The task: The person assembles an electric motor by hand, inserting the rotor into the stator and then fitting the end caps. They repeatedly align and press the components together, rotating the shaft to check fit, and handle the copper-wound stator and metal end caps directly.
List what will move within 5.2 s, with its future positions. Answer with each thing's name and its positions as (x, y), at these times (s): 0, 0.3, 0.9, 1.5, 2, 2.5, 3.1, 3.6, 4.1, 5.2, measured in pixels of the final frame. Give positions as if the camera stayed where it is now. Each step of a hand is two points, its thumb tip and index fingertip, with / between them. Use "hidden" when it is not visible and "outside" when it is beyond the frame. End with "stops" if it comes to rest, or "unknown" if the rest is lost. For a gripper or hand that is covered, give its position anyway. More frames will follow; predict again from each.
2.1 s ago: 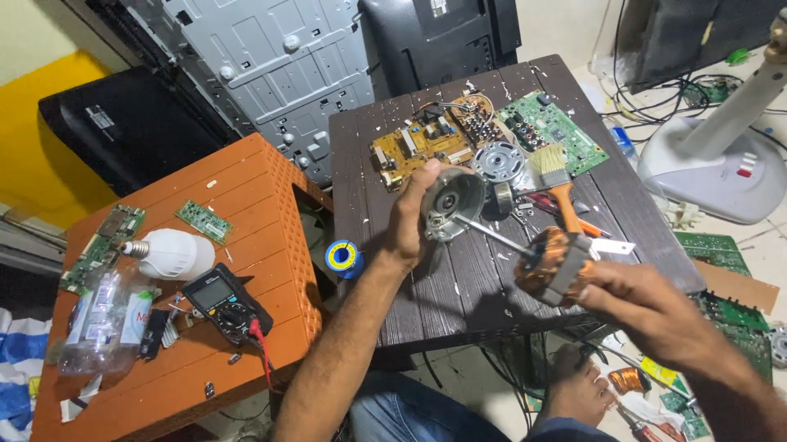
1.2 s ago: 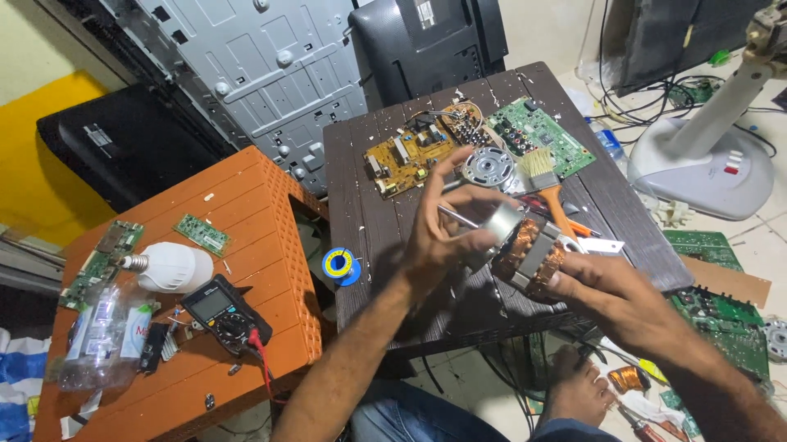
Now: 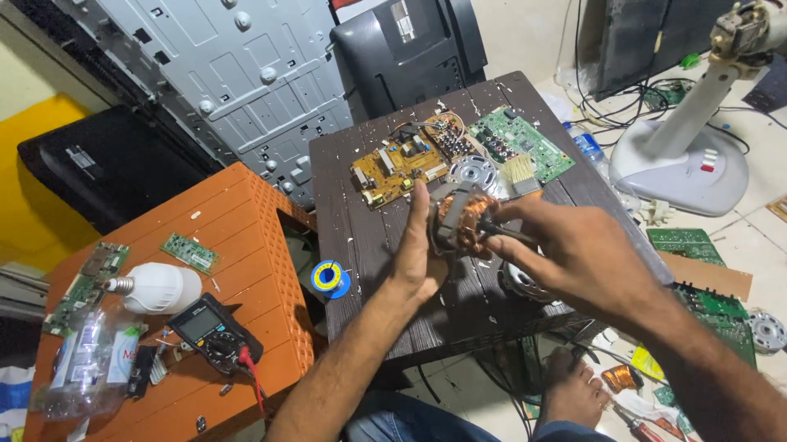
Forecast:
metal motor end cap with side rod: (440, 214) (432, 209) (447, 207) (448, 210) (451, 202) (448, 209) (453, 205) (449, 203) (450, 206) (457, 202)
copper-wound stator: (465, 220) (458, 214) (473, 211) (474, 217) (478, 208) (479, 215) stops
rotor with steel shaft: (487, 226) (479, 216) (496, 214) (502, 226) (504, 217) (504, 225) (504, 221) (501, 222) (494, 227) (494, 224)
left hand: (414, 182)/(465, 185) (405, 182)/(467, 182) (418, 182)/(475, 182) (424, 183)/(478, 198) (433, 189)/(471, 189) (429, 190)/(463, 179) (431, 192)/(465, 178) (431, 195)/(464, 178) (426, 195)/(472, 200) (446, 208)/(465, 194)
right hand: (503, 242)/(501, 226) (493, 238)/(489, 218) (456, 253)/(485, 169) (471, 253)/(481, 178) (466, 248)/(494, 173) (464, 251)/(500, 179) (455, 243)/(499, 180) (447, 244)/(497, 185) (449, 245)/(501, 186) (445, 245)/(492, 187)

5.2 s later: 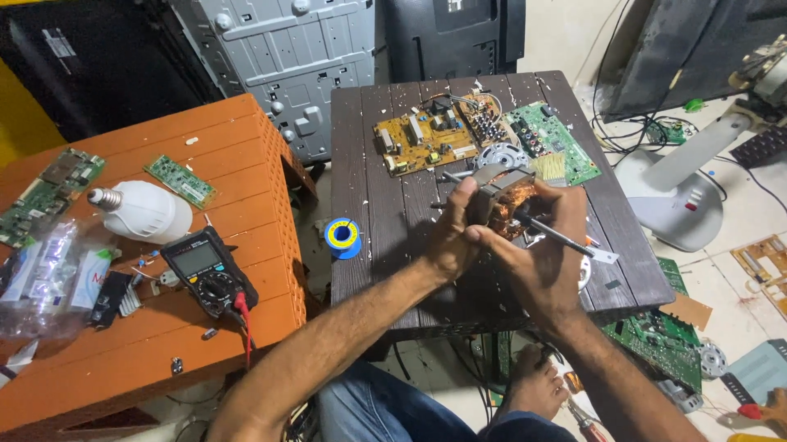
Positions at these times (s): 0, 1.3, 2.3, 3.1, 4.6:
metal motor end cap with side rod: (483, 185) (458, 163) (463, 167) (466, 191) (475, 184)
copper-wound stator: (508, 203) (478, 182) (478, 186) (485, 189) (480, 194)
rotor with steel shaft: (523, 215) (479, 185) (484, 188) (492, 192) (536, 222)
round silver motor end cap: hidden hidden (608, 224) (541, 210) (516, 205)
left hand: (472, 190)/(492, 180) (434, 147)/(479, 156) (446, 159)/(499, 167) (462, 164)/(475, 195) (470, 181)/(509, 168)
right hand: (472, 227)/(536, 175) (481, 215)/(527, 156) (568, 272)/(642, 183) (504, 257)/(567, 179) (486, 246)/(541, 168)

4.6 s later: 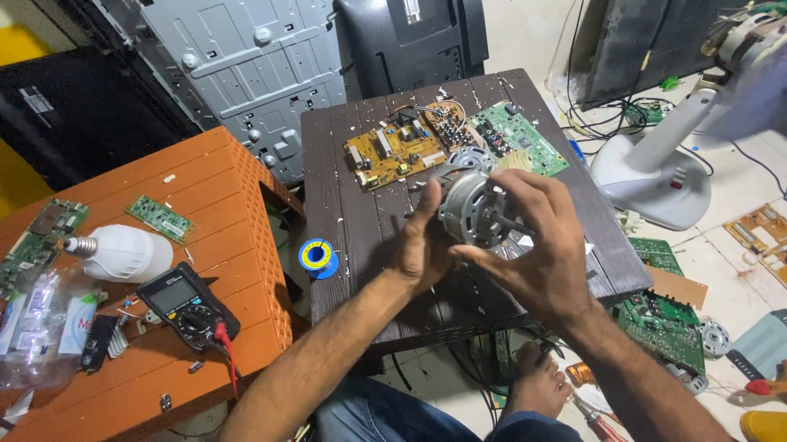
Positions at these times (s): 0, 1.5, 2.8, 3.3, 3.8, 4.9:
copper-wound stator: (448, 200) (455, 203) (450, 207) (463, 204) (465, 198) (472, 204)
rotor with steel shaft: (504, 222) (507, 221) (504, 227) (477, 208) stops
round silver motor end cap: (475, 210) (480, 211) (477, 213) (601, 205) (588, 206) (520, 216)
left hand: (431, 190)/(477, 172) (437, 192)/(484, 189) (416, 192)/(478, 165) (426, 175)/(486, 181) (426, 174)/(486, 180) (431, 180)/(476, 186)
right hand: (455, 251)/(497, 171) (477, 259)/(496, 183) (463, 241)/(499, 182) (606, 251)/(617, 168) (625, 241)/(589, 179) (497, 262)/(538, 184)

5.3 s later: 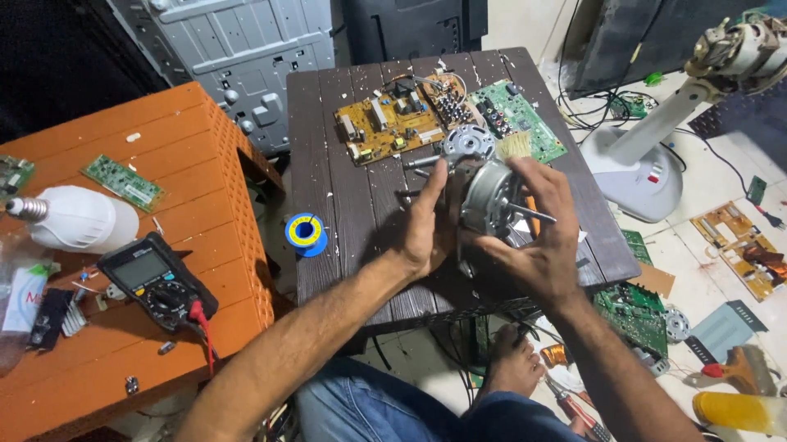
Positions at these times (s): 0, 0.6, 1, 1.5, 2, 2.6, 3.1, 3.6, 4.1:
metal motor end cap with side rod: (453, 184) (458, 187) (454, 189) (493, 187) (502, 175) (484, 178) (488, 181) (488, 183) (482, 178)
copper-wound stator: (465, 193) (469, 190) (463, 194) (489, 213) (503, 195) (489, 198) (494, 200) (491, 205) (486, 200)
rotor with steel shaft: (514, 209) (508, 230) (504, 244) (499, 263) (509, 247) (509, 247) (505, 253) (502, 259) (496, 253)
round silver motor end cap: (492, 200) (484, 219) (479, 217) (493, 242) (507, 221) (498, 222) (501, 225) (497, 232) (492, 223)
left hand: (441, 150)/(485, 164) (448, 167)/(500, 175) (444, 158)/(493, 173) (481, 168)/(508, 202) (497, 253)/(482, 179) (497, 265)/(482, 174) (494, 251)/(487, 172) (497, 254)/(491, 172) (488, 244)/(481, 167)
right hand: (465, 237)/(520, 157) (480, 242)/(493, 189) (466, 251)/(491, 181) (502, 272)/(501, 163) (503, 255)/(519, 167) (507, 250)/(516, 165) (503, 259)/(511, 169) (510, 261)/(510, 174) (499, 248)/(500, 163)

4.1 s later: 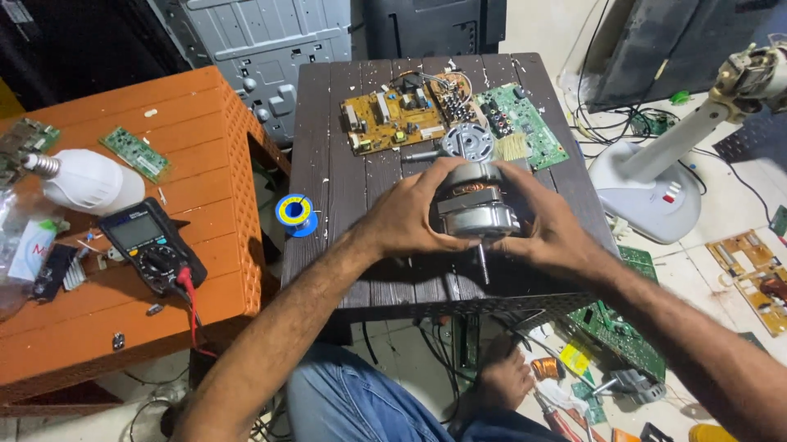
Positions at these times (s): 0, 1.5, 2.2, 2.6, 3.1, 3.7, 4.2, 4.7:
metal motor end cap with side rod: (471, 176) (468, 190) (460, 184) (459, 176) (461, 172) (533, 191) (513, 249) (517, 249)
copper-wound stator: (473, 198) (474, 213) (471, 205) (470, 200) (479, 190) (550, 221) (539, 272) (543, 272)
rotor with steel shaft: (481, 250) (483, 262) (482, 249) (481, 240) hidden hidden (597, 311) hidden
round silver motor end cap: (478, 221) (480, 233) (477, 226) (477, 221) (490, 209) (578, 251) (578, 286) (579, 282)
left hand: (473, 242)/(471, 164) (479, 252)/(469, 174) (452, 185)/(455, 174) (450, 180)/(451, 170) (431, 162)/(450, 160) (498, 200)/(536, 179) (487, 266)/(528, 191) (491, 293)/(513, 207)
right hand: (485, 246)/(490, 162) (489, 249)/(492, 172) (485, 244)/(494, 190) (489, 242)/(494, 191) (462, 243)/(510, 168) (559, 264)/(559, 208) (554, 329)/(567, 211) (551, 319)/(574, 207)

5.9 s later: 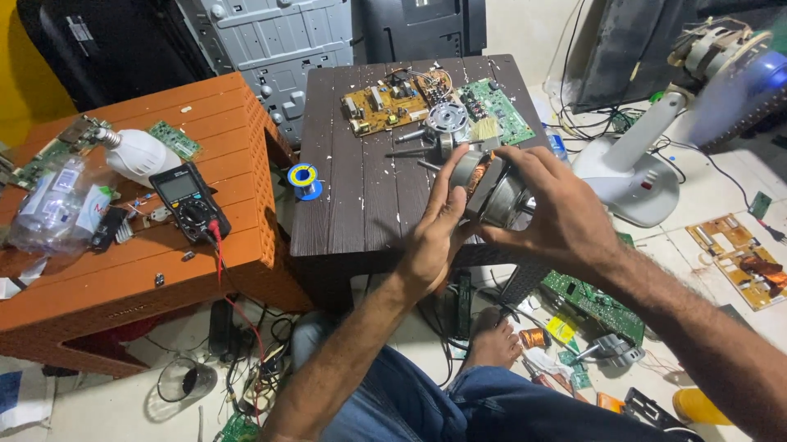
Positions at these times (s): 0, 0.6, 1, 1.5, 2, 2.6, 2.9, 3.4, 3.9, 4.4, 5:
metal motor end cap with side rod: (465, 172) (464, 176) (467, 174) (459, 162) (462, 154) (420, 177) stops
copper-wound stator: (484, 184) (484, 188) (485, 186) (476, 176) (487, 174) (503, 193) (496, 189) (414, 157) (452, 189) (458, 179) (458, 179)
rotor with steel shaft: (524, 209) (516, 206) (511, 204) (505, 202) (442, 155) (481, 176) (473, 166) (427, 166) (456, 158) (383, 98) (366, 119)
round silver motor end cap: (507, 200) (501, 205) (500, 204) (490, 193) (508, 183) (528, 200) (513, 210) (497, 195) (474, 198) (488, 206) (498, 206)
left hand: (463, 183)/(466, 139) (462, 197)/(461, 150) (511, 241)/(470, 144) (459, 183)/(446, 135) (456, 169)/(446, 131) (420, 188)/(414, 153) (446, 180)/(443, 141) (349, 125)/(373, 133) (447, 109)/(460, 126) (383, 31)/(395, 39) (418, 113)/(414, 108)
right hand: (486, 232)/(498, 145) (483, 236)/(504, 135) (482, 240)/(504, 136) (468, 217)/(486, 143) (487, 208)/(501, 158) (528, 202)/(515, 173) (522, 174)/(495, 158) (462, 206)/(472, 157) (454, 225)/(469, 154) (459, 224)/(491, 149) (467, 226)/(496, 151)

